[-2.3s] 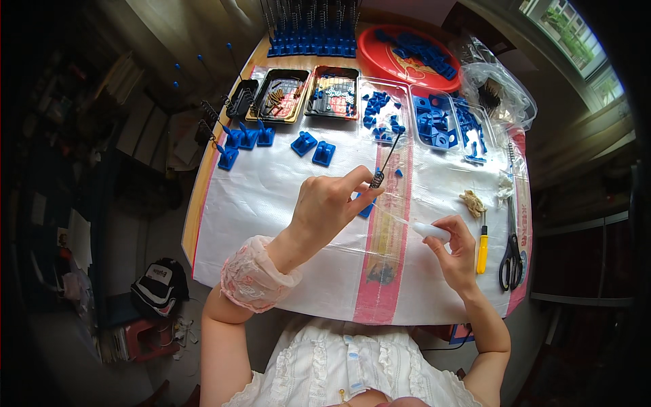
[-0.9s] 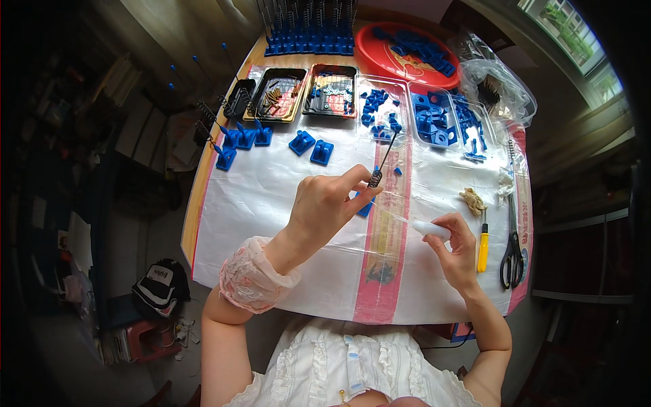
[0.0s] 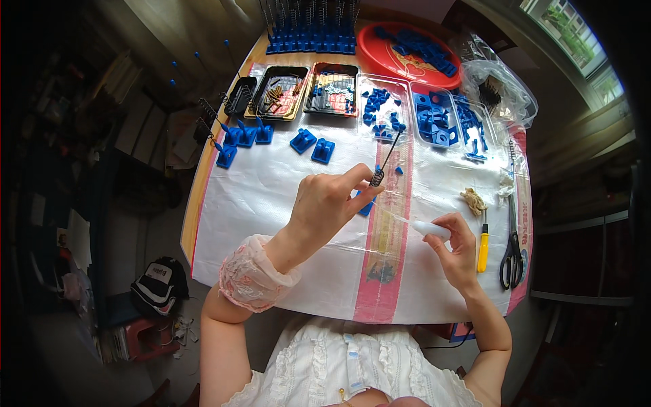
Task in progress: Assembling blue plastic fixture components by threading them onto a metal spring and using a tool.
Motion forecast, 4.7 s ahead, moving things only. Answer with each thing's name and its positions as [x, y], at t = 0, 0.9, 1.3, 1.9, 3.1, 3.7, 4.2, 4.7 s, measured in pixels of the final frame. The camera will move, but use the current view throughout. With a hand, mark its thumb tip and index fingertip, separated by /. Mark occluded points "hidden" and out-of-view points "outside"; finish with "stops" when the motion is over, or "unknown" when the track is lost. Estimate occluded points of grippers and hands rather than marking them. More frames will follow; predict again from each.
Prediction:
left hand: [379, 191]/[364, 186] [378, 192]/[364, 184] [376, 196]/[368, 187] [367, 189]/[361, 180] stops

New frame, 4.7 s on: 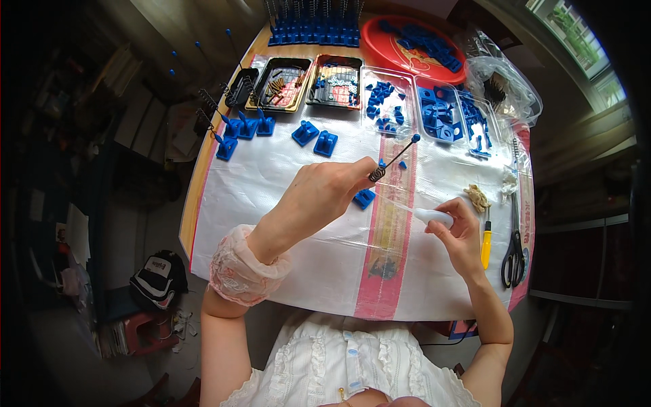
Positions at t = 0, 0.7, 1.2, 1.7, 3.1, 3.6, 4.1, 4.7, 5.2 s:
black spring rod with blue tip: [382, 170] [383, 170] [383, 170] [384, 170] [384, 152] stops
small white glue bottle: [434, 217] [435, 218] [436, 221] [435, 221] [462, 168] [455, 212] [441, 216] stops
right hand: [429, 224]/[436, 213] [429, 225]/[436, 214] [431, 228]/[437, 217] [430, 228]/[436, 217] [457, 170]/[462, 159] [454, 210]/[449, 198] [436, 219]/[434, 206] stops

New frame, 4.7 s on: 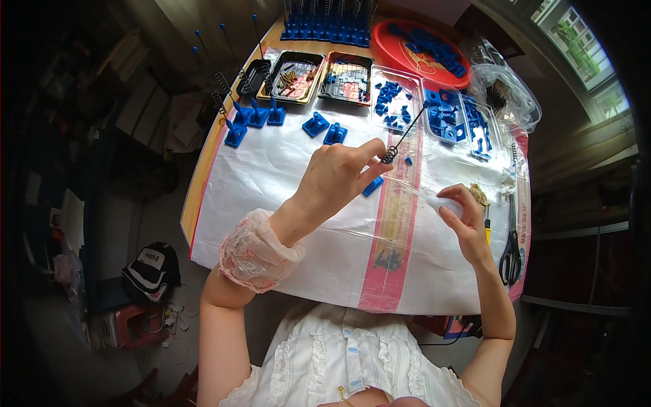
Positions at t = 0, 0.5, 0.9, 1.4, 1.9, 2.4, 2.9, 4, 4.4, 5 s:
small white glue bottle: [447, 206] [447, 205] [446, 205] [459, 210] [472, 174] [457, 166] stops
left hand: [386, 169]/[376, 161] [387, 170]/[375, 161] [384, 169]/[375, 160] [381, 169]/[374, 160] [377, 169]/[372, 160] [376, 170]/[373, 159] [378, 170]/[375, 160] [380, 169]/[366, 139] [381, 172]/[364, 135] [359, 188]/[358, 157]
right hand: [439, 211]/[439, 198] [439, 209]/[439, 198] [439, 209]/[439, 198] [457, 215]/[461, 197] [466, 178]/[472, 165] [451, 171]/[458, 160] [466, 175]/[480, 160] [377, 173]/[384, 173] [379, 174]/[385, 175] [382, 178]/[386, 176]

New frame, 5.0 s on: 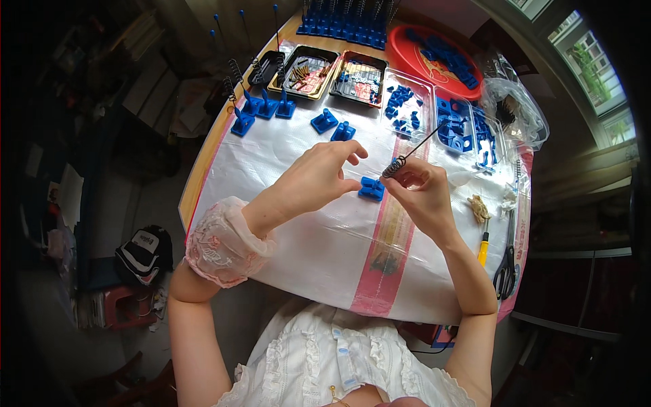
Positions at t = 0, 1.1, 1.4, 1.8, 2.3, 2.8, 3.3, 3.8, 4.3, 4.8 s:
black spring rod with blue tip: [403, 159] [432, 173] stops
left hand: [361, 188]/[362, 157] [376, 199]/[370, 187] stops
right hand: [385, 181]/[389, 180] [401, 188]/[401, 179] [401, 191]/[400, 178] [399, 192]/[401, 180] stops

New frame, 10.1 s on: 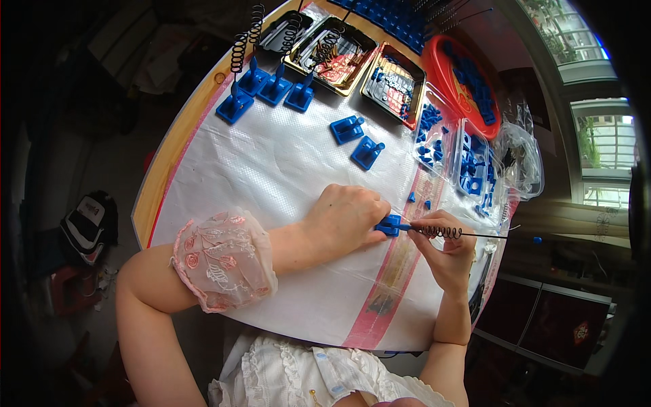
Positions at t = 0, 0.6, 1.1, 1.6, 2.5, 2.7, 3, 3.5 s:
black spring rod with blue tip: [456, 233] [455, 232] [446, 221] [411, 176] [375, 140] [376, 144] [379, 152] [388, 166]
blue plastic fixture base: [388, 225] [387, 225] [386, 222] [380, 211] [365, 196] [366, 198] [367, 201] [373, 208]
left hand: [383, 235]/[378, 218] [382, 234]/[378, 217] [378, 231]/[380, 213] [367, 220]/[373, 198] [353, 207]/[359, 190] [354, 207]/[361, 190] [355, 211]/[360, 190] [360, 218]/[368, 195]
right hand: [409, 233]/[412, 222] [409, 236]/[415, 215] [430, 246]/[434, 232] [509, 286]/[514, 280] [584, 325]/[581, 315] [582, 356]/[588, 347] outside unknown

